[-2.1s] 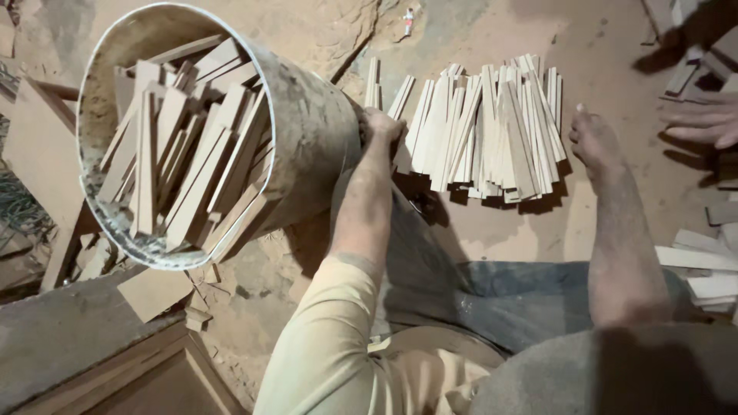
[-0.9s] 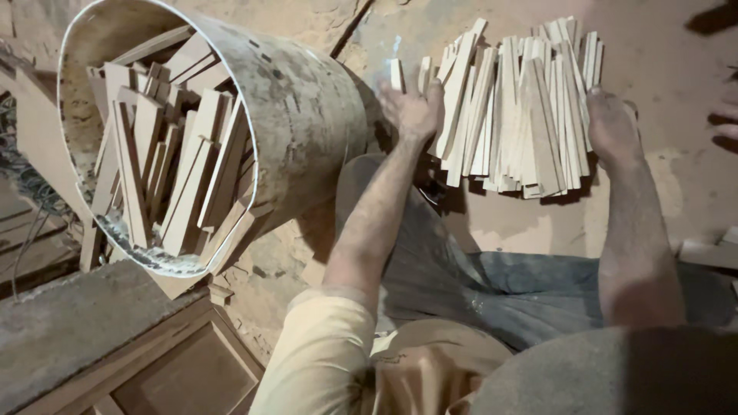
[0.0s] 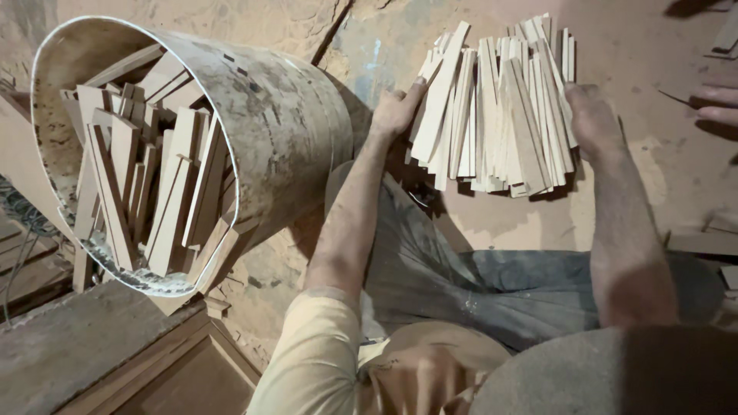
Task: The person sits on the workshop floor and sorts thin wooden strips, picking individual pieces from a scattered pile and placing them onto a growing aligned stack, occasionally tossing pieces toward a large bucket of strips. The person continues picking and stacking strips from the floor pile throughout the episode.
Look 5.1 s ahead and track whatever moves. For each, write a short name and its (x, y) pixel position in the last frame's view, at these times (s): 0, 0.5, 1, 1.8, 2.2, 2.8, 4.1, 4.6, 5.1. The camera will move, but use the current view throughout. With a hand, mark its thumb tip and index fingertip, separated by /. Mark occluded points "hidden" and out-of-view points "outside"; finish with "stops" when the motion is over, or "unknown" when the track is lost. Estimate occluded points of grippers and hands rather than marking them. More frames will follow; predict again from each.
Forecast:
large bundle of wooden strips: (494, 111) (491, 118) (497, 127) (511, 147) (517, 156) (542, 175) outside hidden hidden
pale tapered wooden strip: hidden hidden hidden hidden (625, 157) (668, 150) stops
left hand: (423, 79)/(410, 103) (427, 80)/(447, 95) (440, 79)/(469, 96) (459, 96)/(483, 109) (469, 101)/(482, 106) (491, 111)/(507, 120) outside unknown
right hand: (572, 84)/(574, 91) (554, 99)/(541, 99) (550, 118)/(542, 105) (553, 124)/(536, 127) (548, 91)/(531, 94) (591, 184)/(574, 180) outside outside outside

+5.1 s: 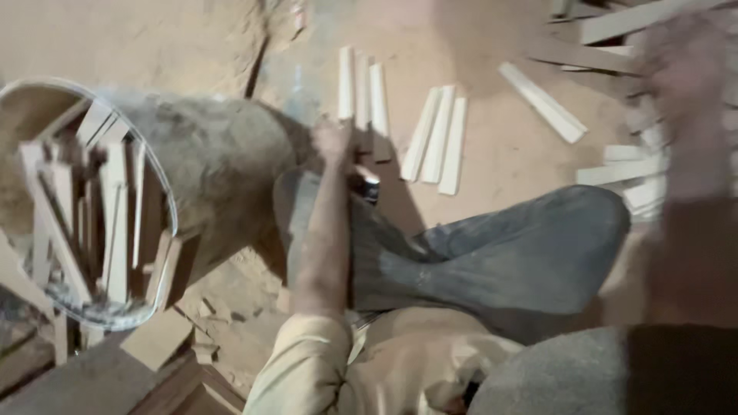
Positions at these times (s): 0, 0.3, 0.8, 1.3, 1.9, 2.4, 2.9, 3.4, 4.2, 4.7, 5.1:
small bunch of narrow wooden strips: (363, 98) (365, 95) (404, 101) (404, 99) (391, 100) stops
handful of pale wooden strips: hidden hidden hidden hidden hidden (635, 276) (595, 276) (613, 306) (672, 316) (664, 328) (670, 328)
left hand: (349, 113)/(327, 106) (384, 103)/(345, 93) (413, 123)/(403, 105) (405, 124)/(398, 109) (406, 162)/(393, 134) (329, 247)/(318, 229) (342, 241)/(334, 226) (341, 239)/(332, 223) (345, 243)/(336, 225) stops
right hand: (618, 70)/(630, 52) (447, 151)/(479, 129) (517, 108)/(530, 82) (493, 135)/(514, 116) (649, 248)/(647, 229) (666, 260)/(686, 276) (587, 285)/(604, 275) (596, 281)/(626, 313) (661, 301)/(676, 299) (654, 311)/(681, 324) (656, 309)/(670, 311)

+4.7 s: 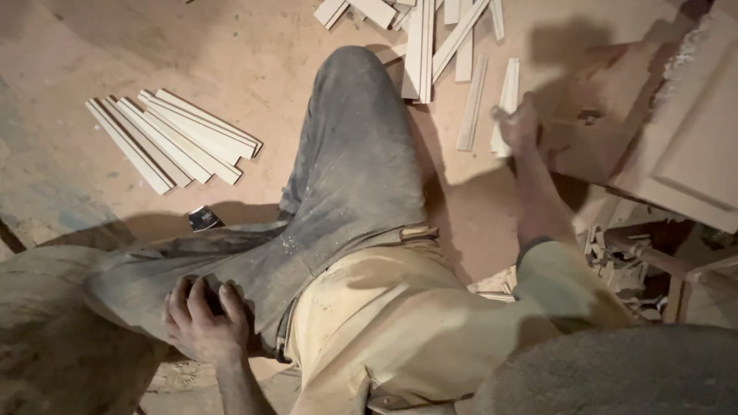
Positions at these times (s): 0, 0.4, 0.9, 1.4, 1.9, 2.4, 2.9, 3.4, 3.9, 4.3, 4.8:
handful of pale wooden strips: (507, 106) (507, 102) (493, 67) (457, 41) (499, 101) (491, 82) (459, 71) (422, 33) (153, 137) (177, 133) (177, 133)
handful of pale wooden strips: hidden hidden hidden hidden hidden hidden hidden hidden hidden (470, 16) (462, 35)
left hand: (223, 285)/(201, 280) (224, 282)/(201, 278) (227, 279)/(204, 274) (229, 277)/(206, 272) (229, 277)/(206, 275) (227, 278)/(204, 275) (228, 277)/(205, 274) (234, 268)/(209, 263) (233, 266)/(206, 262) (231, 274)/(205, 271) (225, 283)/(201, 279)
right hand: (496, 102)/(518, 93) (493, 99)/(503, 92) (468, 73)/(484, 62) (424, 70)/(445, 58) (489, 107)/(489, 99) (475, 95)/(489, 85) (449, 84)/(470, 65) (398, 64)/(411, 38) (184, 156)/(186, 127) (394, 12)/outside (463, 48)/(456, 35)

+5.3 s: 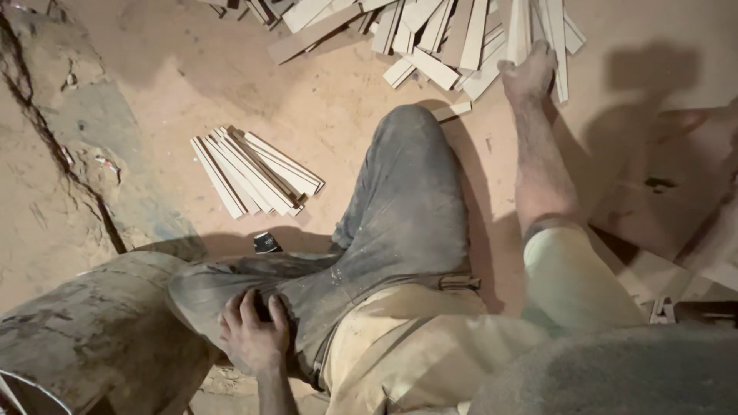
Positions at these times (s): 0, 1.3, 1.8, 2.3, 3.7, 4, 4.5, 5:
handful of pale wooden strips: (520, 40) (566, 68) (548, 136) (561, 15) (547, 130) (536, 145) (481, 144) (545, 120)
left hand: (273, 297)/(253, 291) (273, 294)/(254, 288) (270, 291)/(251, 284) (272, 288)/(253, 282) (283, 275)/(262, 269) (282, 274)/(260, 267) (282, 272)/(261, 264) (283, 269)/(260, 261)
right hand: (500, 58)/(531, 41) (539, 94)/(559, 82) (539, 159)/(564, 140) (534, 29)/(549, 10) (543, 136)/(563, 110) (538, 159)/(551, 145) (483, 159)/(496, 141) (508, 99)/(521, 98)

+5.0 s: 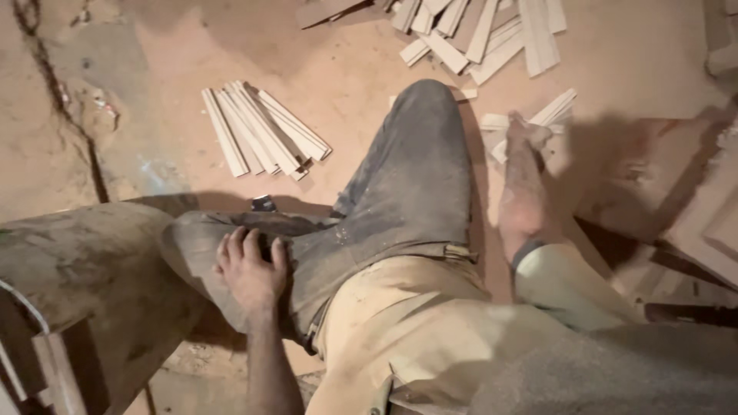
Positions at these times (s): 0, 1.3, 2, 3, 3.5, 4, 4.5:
handful of pale wooden strips: (539, 122) (294, 123) stops
few thin wooden strips: hidden hidden (513, 70) (517, 67) (488, 84) (532, 131) (526, 93)
right hand: (505, 104)/(515, 106) (421, 50)/(460, 6) (516, 87)/(536, 70) (517, 89)/(523, 74) (488, 109)/(497, 100) (512, 146)/(527, 146) (508, 104)/(521, 103)

